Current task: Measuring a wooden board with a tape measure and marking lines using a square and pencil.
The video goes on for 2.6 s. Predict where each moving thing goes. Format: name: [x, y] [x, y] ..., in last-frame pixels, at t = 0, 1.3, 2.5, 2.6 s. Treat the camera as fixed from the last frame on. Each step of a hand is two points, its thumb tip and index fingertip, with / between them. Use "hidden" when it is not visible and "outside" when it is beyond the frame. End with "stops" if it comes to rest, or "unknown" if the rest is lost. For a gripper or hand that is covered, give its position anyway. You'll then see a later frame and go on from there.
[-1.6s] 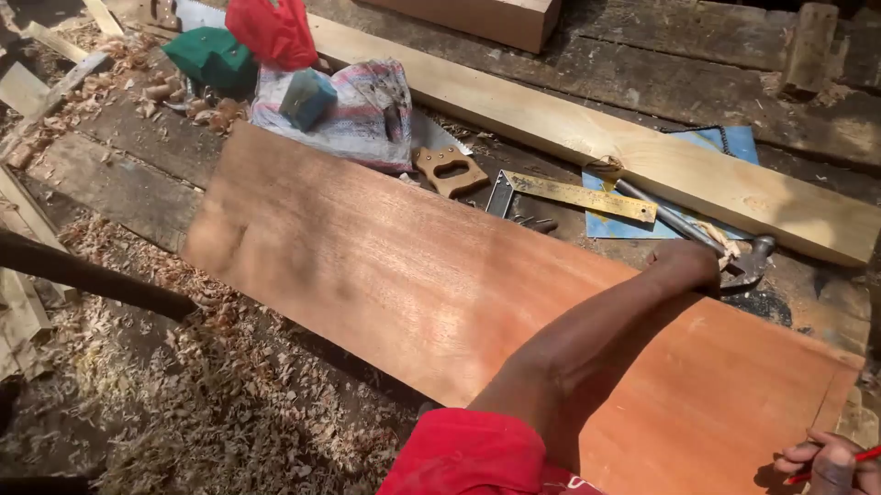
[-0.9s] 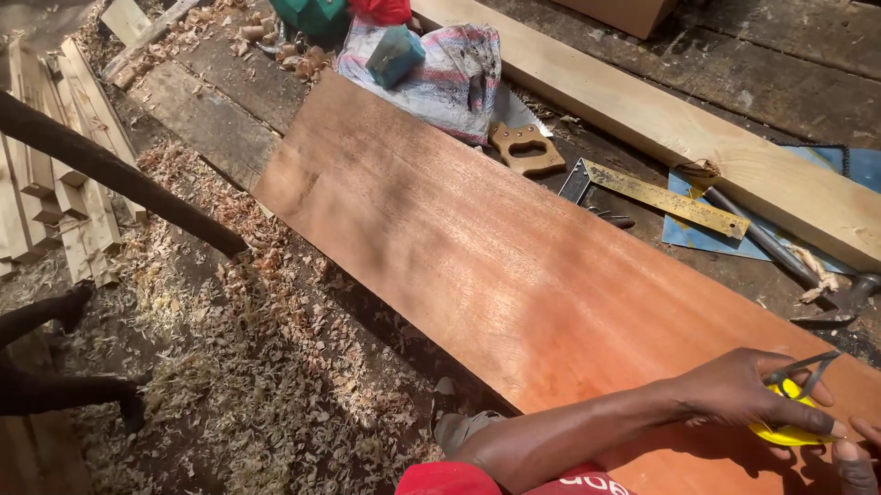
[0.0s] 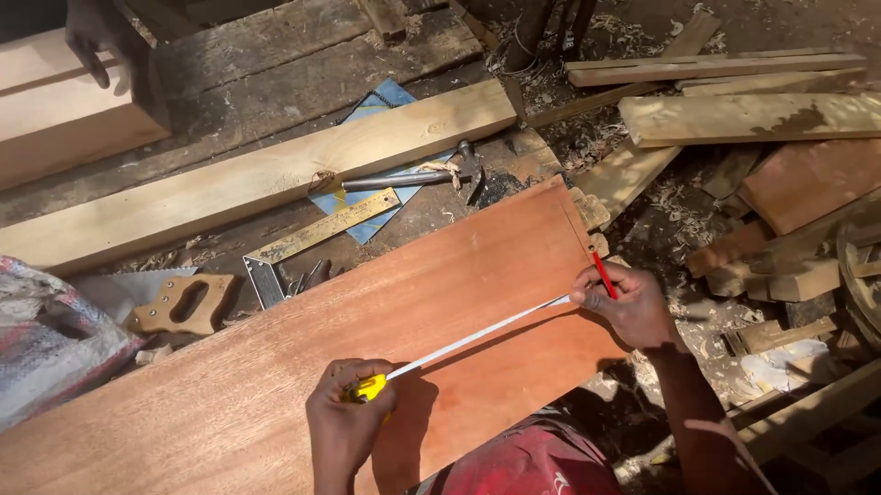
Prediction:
yellow tape measure: [369, 388] [207, 372] stops
red pencil: [603, 274] [580, 157] stops
left hand: [391, 389]/[395, 372] [212, 351]/[209, 342] stops
right hand: [574, 296]/[576, 291] [552, 178]/[552, 175] stops

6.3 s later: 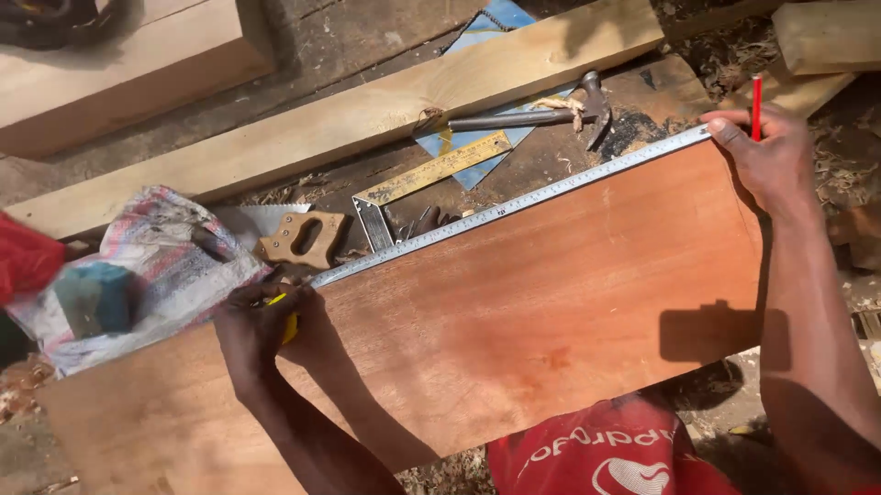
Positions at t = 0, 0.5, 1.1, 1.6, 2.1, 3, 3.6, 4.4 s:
yellow tape measure: [285, 316] [275, 317] [321, 291] [278, 301] [278, 301] [277, 302] [277, 302] [286, 302]
red pencil: [756, 109] [743, 143] [729, 179] [525, 250] [542, 236] [484, 257] [473, 267] [471, 262]

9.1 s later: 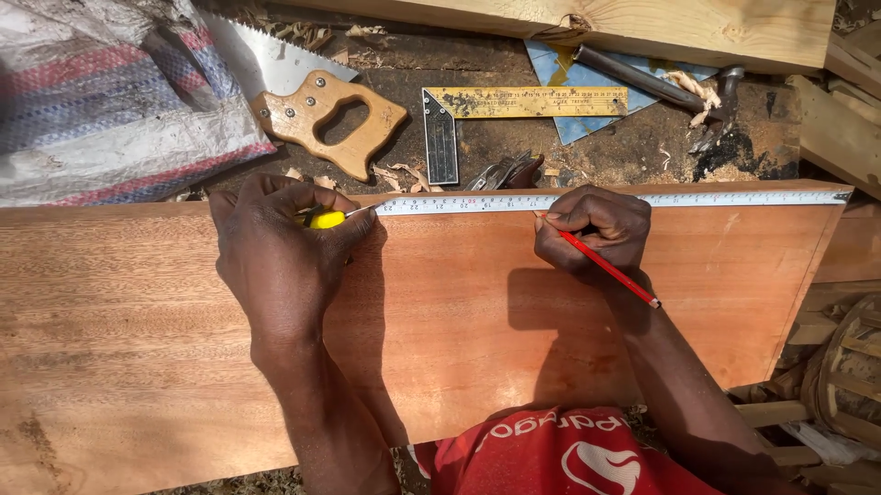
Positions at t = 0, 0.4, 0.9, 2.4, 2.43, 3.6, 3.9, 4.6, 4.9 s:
red pencil: [597, 258] [598, 261] [600, 261] [634, 255] [635, 255] [636, 321] [635, 317] [625, 314] [620, 314]
right hand: [536, 215]/[559, 234] [541, 217]/[565, 237] [541, 218]/[564, 240] [559, 218]/[579, 231] [560, 218]/[581, 232] [582, 276]/[594, 283] [582, 276]/[593, 280] [570, 275]/[580, 277] [566, 275]/[578, 274]

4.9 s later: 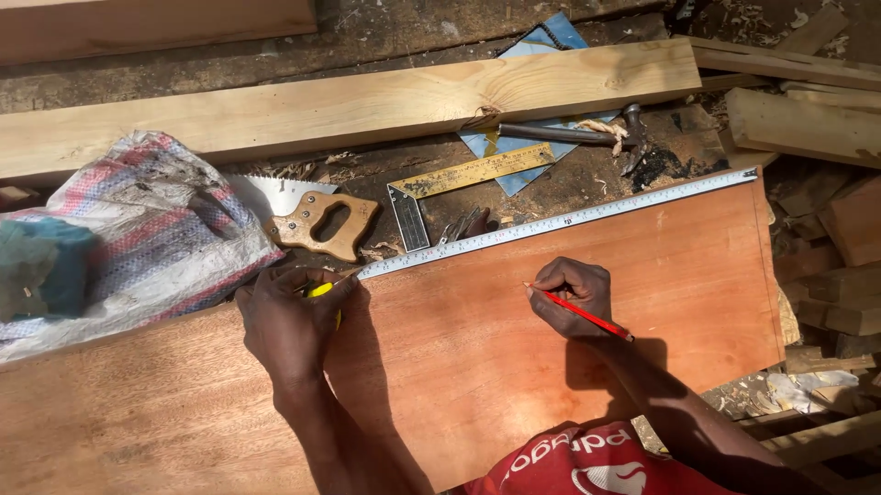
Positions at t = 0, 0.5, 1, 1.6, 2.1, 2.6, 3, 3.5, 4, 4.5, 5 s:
yellow tape measure: [322, 292] [322, 291] [323, 289] [323, 289] [330, 303] [339, 272] [338, 242] [336, 212] stops
red pencil: [580, 312] [576, 311] [576, 311] [575, 311] [573, 332] [585, 378] [589, 356] [597, 360] [631, 350] [619, 347] [611, 346]
try square with yellow blade: [456, 176] [456, 176] [456, 176] [456, 176] [456, 176] [456, 176] [456, 176] [460, 207] [465, 241] [471, 279] [487, 300]
left hand: [358, 279]/[337, 283] [351, 279]/[335, 277] [358, 276]/[340, 277] [359, 280]/[339, 280] [365, 295]/[350, 295] [375, 254]/[355, 240] [384, 202]/[366, 194] unknown
right hand: [526, 291]/[535, 288] [526, 285]/[541, 292] [525, 286]/[532, 287] [526, 285]/[534, 287] [523, 302]/[532, 307] [535, 349]/[544, 351] [544, 333]/[551, 337] [548, 330]/[559, 330] [584, 318]/[594, 321] [575, 318]/[586, 321] [564, 315]/[577, 317]

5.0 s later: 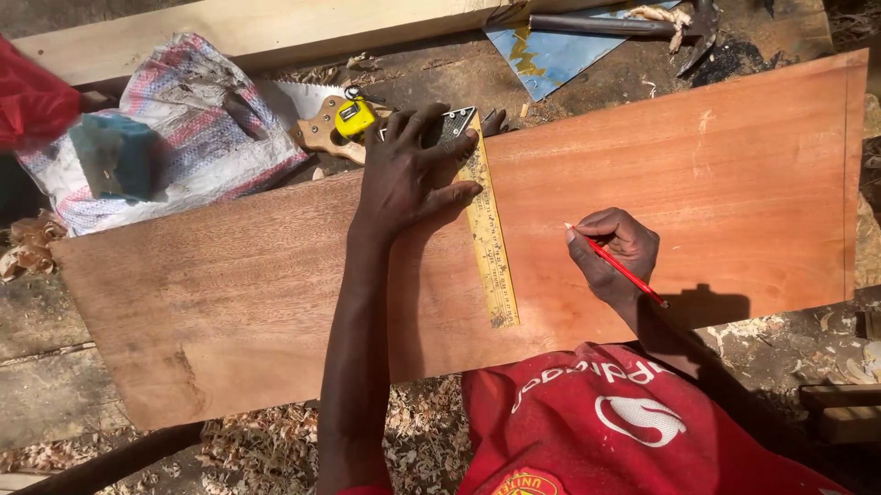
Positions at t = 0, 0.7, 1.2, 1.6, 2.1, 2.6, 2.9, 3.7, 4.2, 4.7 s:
red pencil: [615, 264] [549, 206] [521, 196] [513, 191] [507, 181] [531, 245] [511, 178] [519, 211] [532, 256] [635, 385]
try square with yellow blade: [483, 206] [477, 208] [472, 209] [469, 208] [471, 209] [473, 206] [472, 204] [474, 212] [471, 214] [439, 155]
left hand: [481, 191]/[477, 133] [478, 202]/[469, 135] [473, 201]/[465, 138] [474, 199]/[466, 139] [472, 212]/[465, 139] [475, 214]/[467, 142] [475, 212]/[466, 142] [476, 213]/[466, 140] [467, 213]/[465, 147] [364, 125]/[336, 86]
right hand: [568, 229]/[582, 232] [530, 191]/[528, 174] [505, 189]/[503, 171] [500, 184]/[496, 167] [494, 172]/[490, 159] [518, 235]/[508, 225] [500, 173]/[491, 162] [505, 205]/[497, 197] [519, 255]/[507, 250] [623, 365]/[629, 344]

